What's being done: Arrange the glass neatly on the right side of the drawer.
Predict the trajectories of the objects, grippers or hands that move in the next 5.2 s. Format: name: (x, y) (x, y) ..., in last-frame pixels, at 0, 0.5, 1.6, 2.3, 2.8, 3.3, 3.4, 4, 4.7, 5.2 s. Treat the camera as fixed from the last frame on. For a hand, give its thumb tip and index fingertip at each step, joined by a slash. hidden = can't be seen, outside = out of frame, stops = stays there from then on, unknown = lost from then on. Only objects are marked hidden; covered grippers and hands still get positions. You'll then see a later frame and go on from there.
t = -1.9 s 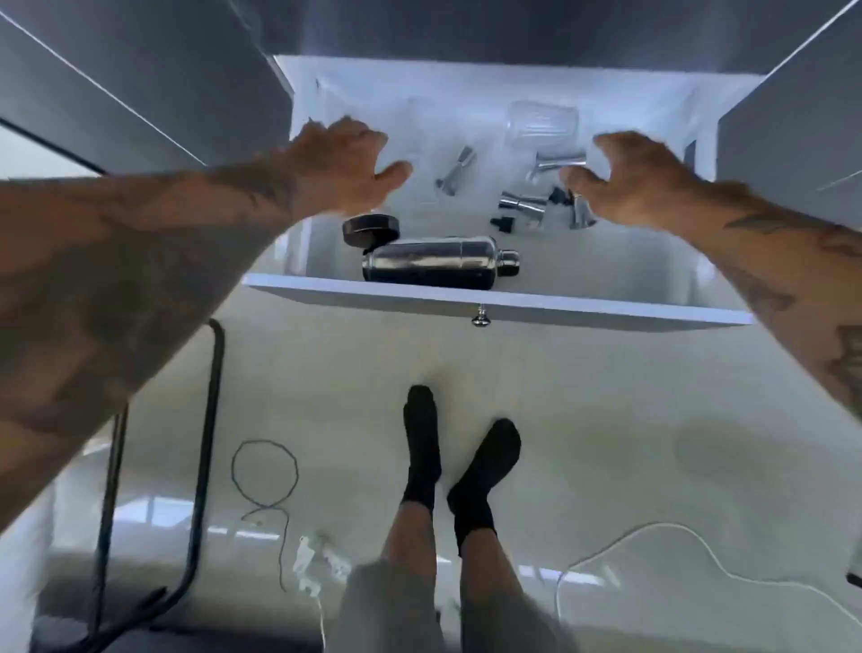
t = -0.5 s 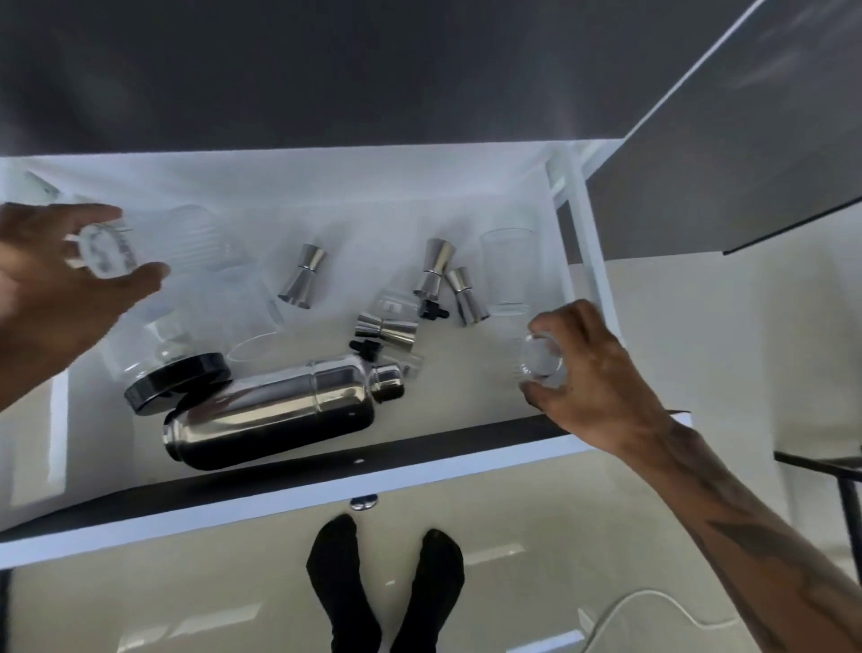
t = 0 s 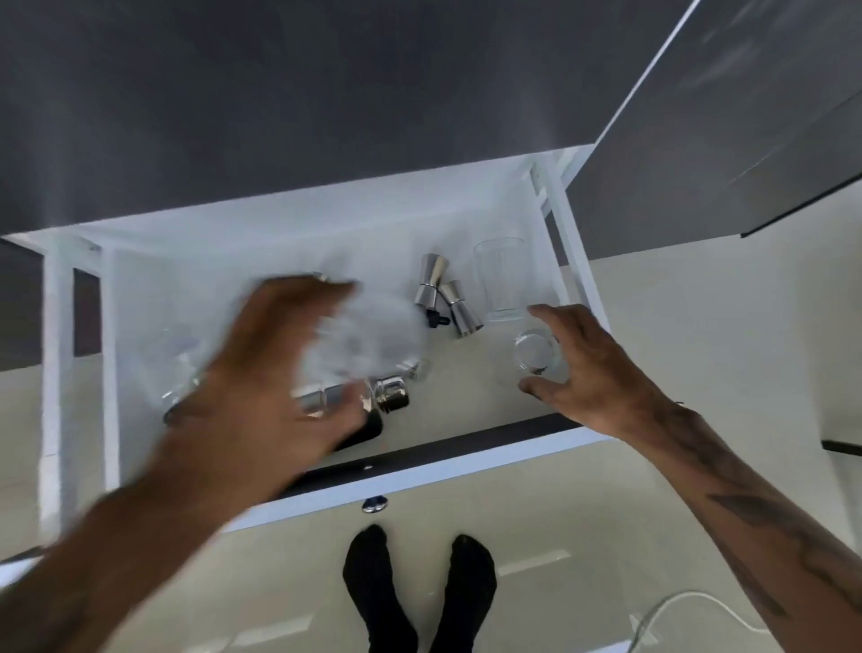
ribbed clear glass: (533, 351) (537, 352) (537, 387) stops
ribbed clear glass: (361, 339) (473, 385) (467, 401) stops
ribbed clear glass: (502, 277) (502, 277) (500, 267) (508, 312) (527, 328) (532, 321) (532, 320) (525, 320) (516, 322) (526, 332)
ribbed clear glass: (258, 334) (258, 334) (262, 341) (338, 308) (472, 326) (468, 331) (470, 330) (396, 297) (427, 317) (463, 345)
left hand: (368, 379)/(343, 277) (461, 411)/(487, 358) (289, 310)/(242, 305) (374, 320)/(340, 270) (493, 355)/(472, 298) (472, 317)/(444, 304) (477, 314)/(455, 311) (403, 299)/(378, 257) (449, 343)/(431, 284) (473, 368)/(465, 312)
right hand: (522, 384)/(530, 309) (532, 378)/(543, 324) (498, 283)/(519, 230) (497, 332)/(512, 286) (510, 345)/(521, 300) (519, 335)/(525, 290) (519, 332)/(524, 290) (472, 310)/(471, 270) (478, 265)/(477, 238) (516, 349)/(509, 306)

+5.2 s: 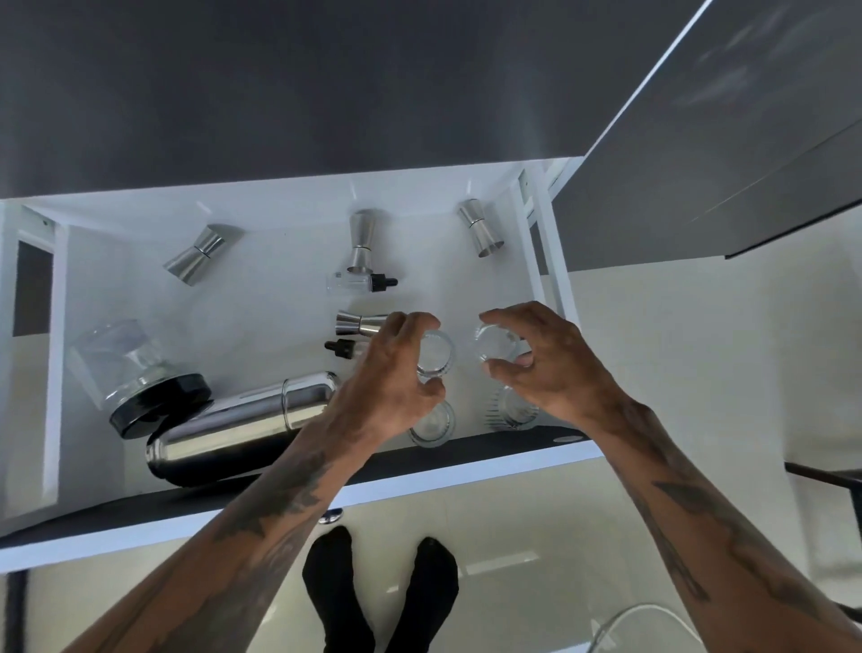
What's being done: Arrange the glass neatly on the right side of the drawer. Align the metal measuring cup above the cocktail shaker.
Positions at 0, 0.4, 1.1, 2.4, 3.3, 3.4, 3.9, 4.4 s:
steel measuring jigger: (361, 241) (361, 241) (361, 241) (331, 231) (286, 372) (289, 375) (298, 376) (298, 376)
steel measuring jigger: (361, 323) (361, 323) (361, 323) (346, 302) (340, 362) (339, 365) stops
steel cocktail shaker: (249, 428) (249, 428) (258, 427) (317, 435) stops
left hand: (440, 377)/(437, 318) (434, 397)/(395, 343) (223, 429)/(234, 392) (365, 243)/(334, 219) (298, 383)/(299, 351) (285, 385)/(308, 350) (197, 278)/(180, 243) (193, 264)/(180, 234)
right hand: (486, 361)/(482, 315) (485, 384)/(505, 314) (350, 391)/(339, 342) (355, 313)/(352, 282) (328, 375)/(326, 342) (325, 376)/(326, 344) (453, 236)/(477, 203) (460, 244)/(472, 216)

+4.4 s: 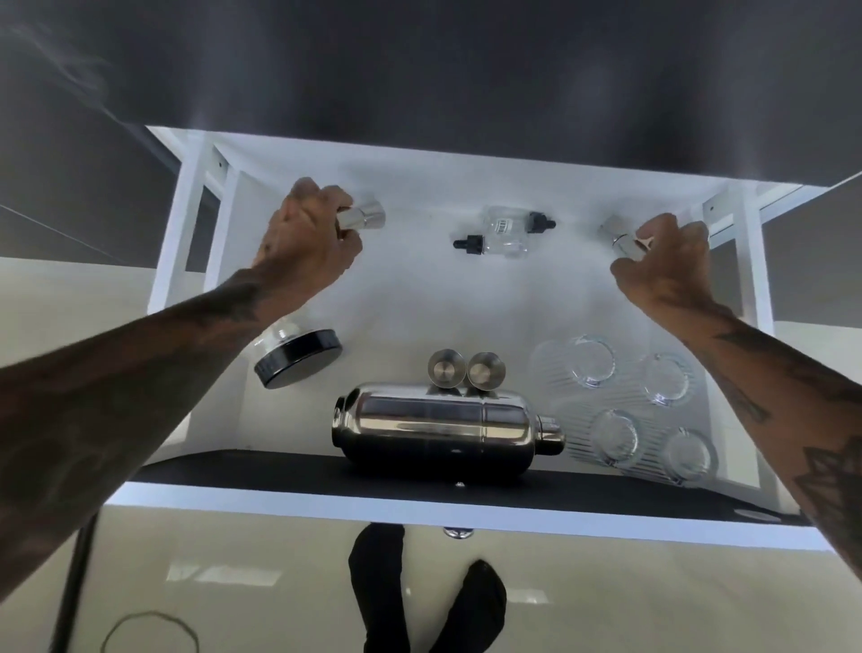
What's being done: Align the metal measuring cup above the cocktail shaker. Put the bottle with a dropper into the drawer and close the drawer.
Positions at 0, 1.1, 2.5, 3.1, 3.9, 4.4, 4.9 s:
steel measuring jigger: (353, 218) (373, 370) stops
steel measuring jigger: (626, 242) hidden (412, 370) stops
clear dropper bottle with black cap: (489, 245) (489, 245) (489, 245) (482, 276) (415, 328) (438, 342) (436, 344)
clear dropper bottle with black cap: (517, 222) (517, 222) (517, 222) (512, 255) (455, 326) (471, 339) (468, 344)
left hand: (353, 231)/(345, 198) (324, 343)/(330, 281) (391, 248)/(397, 225) (475, 286)/(462, 269) (404, 328)/(419, 315) (425, 341)/(442, 327) (434, 345)/(441, 325)
right hand: (629, 261)/(646, 233) (391, 352)/(388, 310) (542, 252)/(530, 213) (526, 262)/(532, 230) (453, 324)/(434, 313) (474, 344)/(452, 331) (473, 338)/(462, 333)

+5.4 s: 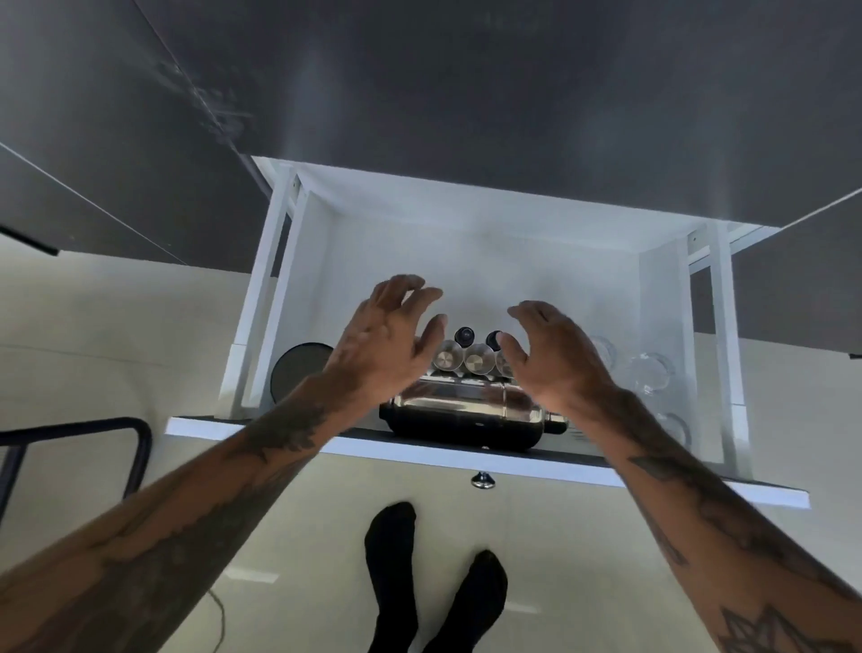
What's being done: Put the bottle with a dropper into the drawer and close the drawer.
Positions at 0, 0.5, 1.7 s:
white drawer with dark front: (485, 333) (485, 333) (497, 253)
left hand: (440, 320)/(433, 291) (449, 411)/(428, 368) (451, 359)/(444, 283)
right hand: (502, 333)/(511, 308) (517, 390)/(529, 365) (540, 356)/(576, 298)

